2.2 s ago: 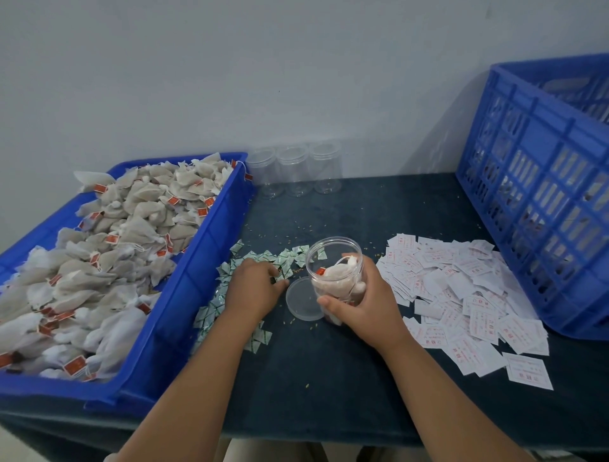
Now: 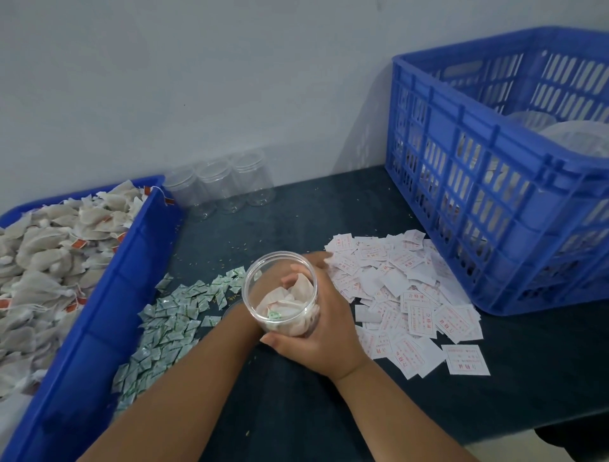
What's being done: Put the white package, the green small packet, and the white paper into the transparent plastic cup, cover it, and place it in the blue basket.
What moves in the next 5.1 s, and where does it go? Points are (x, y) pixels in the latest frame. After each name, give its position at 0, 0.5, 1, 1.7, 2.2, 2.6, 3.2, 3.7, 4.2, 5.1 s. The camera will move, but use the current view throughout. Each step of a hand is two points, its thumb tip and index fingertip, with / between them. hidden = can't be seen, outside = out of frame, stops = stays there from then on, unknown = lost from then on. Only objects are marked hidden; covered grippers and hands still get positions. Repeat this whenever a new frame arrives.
transparent plastic cup: (284, 297) (288, 294) (289, 288) (284, 292) (284, 292) (278, 299) (275, 308) (269, 310) (286, 314) (284, 320)
round clear plastic lid: (245, 323) (245, 323) (245, 323) (245, 323) (246, 316) (233, 298) (265, 290) (257, 291) (271, 288) (273, 296)
white paper slip: (337, 260) (300, 238) (269, 219) (284, 295) (283, 296) (278, 302) hidden hidden hidden hidden
right hand: (262, 327)/(291, 261) (267, 321)/(295, 266) (269, 322)/(299, 261) (263, 323)/(290, 269) (265, 324)/(289, 272) (262, 333)/(281, 276) (249, 339)/(267, 289) (245, 344)/(265, 292) (253, 342)/(267, 307) (258, 348)/(259, 313)

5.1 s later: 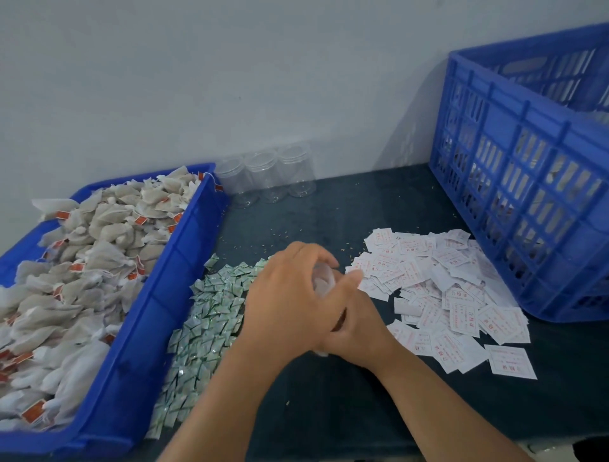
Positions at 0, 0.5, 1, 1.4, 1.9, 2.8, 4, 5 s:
transparent plastic cup: (328, 303) (329, 297) (318, 302) (327, 275) outside (561, 115) hidden hidden
round clear plastic lid: (323, 277) (321, 268) (311, 272) (325, 244) outside (572, 95) hidden hidden
transparent plastic cup: (297, 172) (297, 172) (297, 172) (297, 172) (297, 172) (297, 172) (297, 172) (316, 277)
round clear plastic lid: (294, 152) (294, 152) (294, 152) (294, 152) (294, 152) (294, 152) (294, 152) (309, 236)
left hand: (359, 275)/(339, 263) (351, 274)/(329, 243) (336, 284)/(318, 235) (350, 269)/(326, 196) (535, 133)/(502, 112) outside (298, 264)/(293, 278) (276, 255)/(294, 271)
right hand: (303, 325)/(305, 294) (308, 316)/(316, 282) (299, 311)/(307, 277) (318, 299)/(320, 191) outside (563, 141)/(545, 77) (282, 198)/(311, 173) (312, 273)/(327, 247)

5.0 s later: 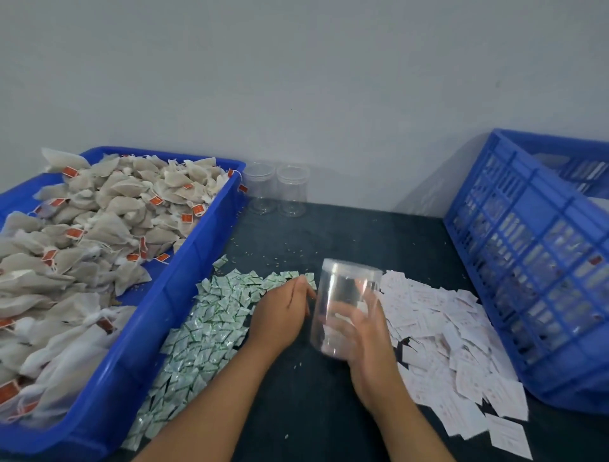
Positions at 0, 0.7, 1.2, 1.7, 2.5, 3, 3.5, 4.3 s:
transparent plastic cup: (343, 311) (329, 342) (330, 359) (328, 341) (324, 332) (317, 338) (316, 332) (310, 338)
round clear plastic lid: (352, 270) (336, 310) (328, 309) (320, 308) (293, 322) stops
bunch of white tea bags: hidden hidden hidden hidden hidden hidden (154, 279) (214, 240)
left hand: (300, 275)/(311, 295) (365, 333)/(370, 296) (350, 321)/(307, 285) (345, 311)/(324, 292) (297, 299)/(290, 286) (155, 257)/(156, 245) (133, 302)/(132, 294) (242, 212)/(242, 220)
right hand: (345, 307)/(354, 281) (298, 354)/(327, 305) (292, 357)/(326, 308) (296, 350)/(337, 302) (295, 370)/(336, 304) (289, 389)/(320, 317) (287, 378)/(317, 316) (285, 382)/(315, 315)

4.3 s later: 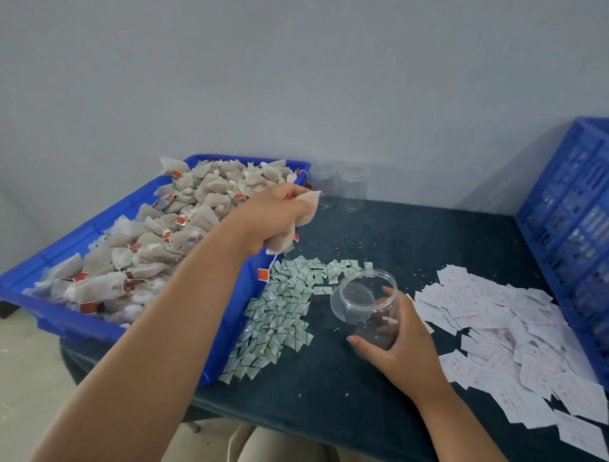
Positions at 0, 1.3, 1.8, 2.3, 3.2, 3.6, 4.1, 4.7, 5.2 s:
transparent plastic cup: (370, 309) (379, 306) (380, 304) (384, 303) (373, 308) stops
bunch of white tea bags: (291, 222) (354, 290) (375, 304) (385, 314) (376, 325) (376, 323) (378, 321) (375, 326) (383, 329)
bunch of white tea bags: hidden hidden hidden hidden hidden (218, 274) (218, 258) (327, 239) (356, 274)
left hand: (315, 199)/(313, 206) (383, 267)/(404, 262) (412, 247)/(397, 259) (391, 256)/(399, 248) (199, 307)/(217, 293) (222, 261)/(231, 254) (237, 248)/(226, 250) (343, 225)/(331, 222) (364, 273)/(373, 258)
right hand: (347, 343)/(375, 289) (355, 331)/(385, 289) (357, 329)/(384, 290) (357, 327)/(392, 284) (349, 343)/(378, 295) stops

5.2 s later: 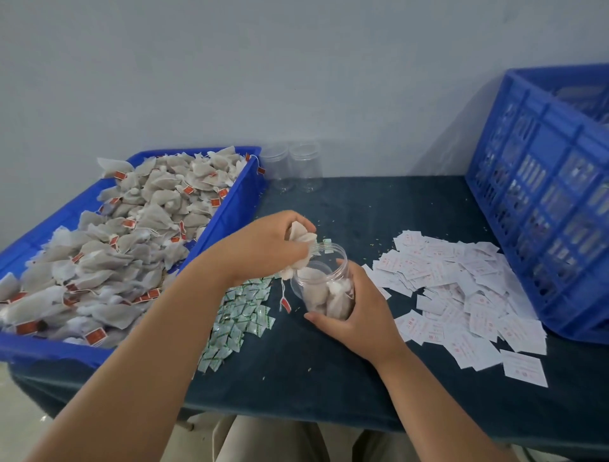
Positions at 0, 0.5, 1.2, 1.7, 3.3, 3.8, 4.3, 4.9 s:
transparent plastic cup: (324, 283) (325, 288) (329, 291) (324, 281) (343, 279) (357, 282) (353, 278) (346, 279)
bunch of white tea bags: (333, 301) (331, 305) (332, 306) (332, 302) (350, 304) (361, 309) (357, 304) (350, 303)
bunch of white tea bags: (301, 251) (319, 262) (328, 284) (326, 277) (345, 277) (359, 280) (354, 276) (346, 282)
small green packet: hidden hidden hidden (266, 274) (341, 266) (356, 270) (353, 265) hidden
white paper slip: hidden hidden hidden hidden hidden hidden (368, 229) (349, 264)
left hand: (308, 249)/(316, 234) (331, 264)/(319, 262) (320, 267)/(339, 266) (275, 281)/(272, 274) (337, 219)/(333, 241) unknown
right hand: (305, 316)/(328, 268) (303, 315)/(327, 267) (307, 314)/(329, 268) (308, 316)/(332, 263) (319, 308)/(357, 250) (335, 301)/(376, 247) (329, 305)/(367, 250) (323, 306)/(352, 257)

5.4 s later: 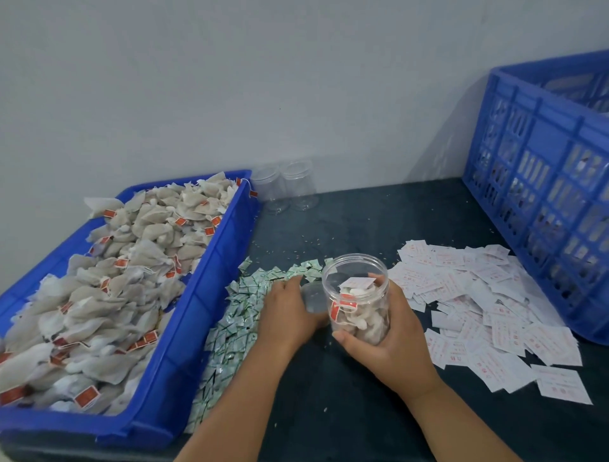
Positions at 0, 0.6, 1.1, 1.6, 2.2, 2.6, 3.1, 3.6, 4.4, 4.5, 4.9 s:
transparent plastic cup: (358, 299) (356, 300) (364, 317) (361, 327) (363, 327) (360, 323) (354, 322) (348, 322) (359, 323) (354, 324) (349, 313)
round clear plastic lid: (315, 297) (316, 264) (358, 297) (351, 290) (354, 297) (348, 290) (343, 292) (339, 299) (355, 292) (350, 294) (344, 289)
left hand: (329, 312)/(304, 277) (342, 275)/(342, 231) (401, 321)/(381, 287) (384, 285)/(362, 278) (393, 299)/(376, 288) (390, 288)/(365, 273) (374, 299)/(359, 265) (373, 322)/(348, 270) (381, 304)/(348, 238) (375, 306)/(336, 234) (380, 307)/(359, 259)
right hand: (336, 331)/(362, 275) (336, 329)/(360, 271) (338, 341)/(346, 290) (331, 343)/(343, 302) (334, 350)/(339, 308) (328, 342)/(341, 294) (328, 345)/(341, 294) (322, 347)/(336, 292) (338, 350)/(342, 297) (337, 352)/(341, 301) (329, 339)/(347, 264)

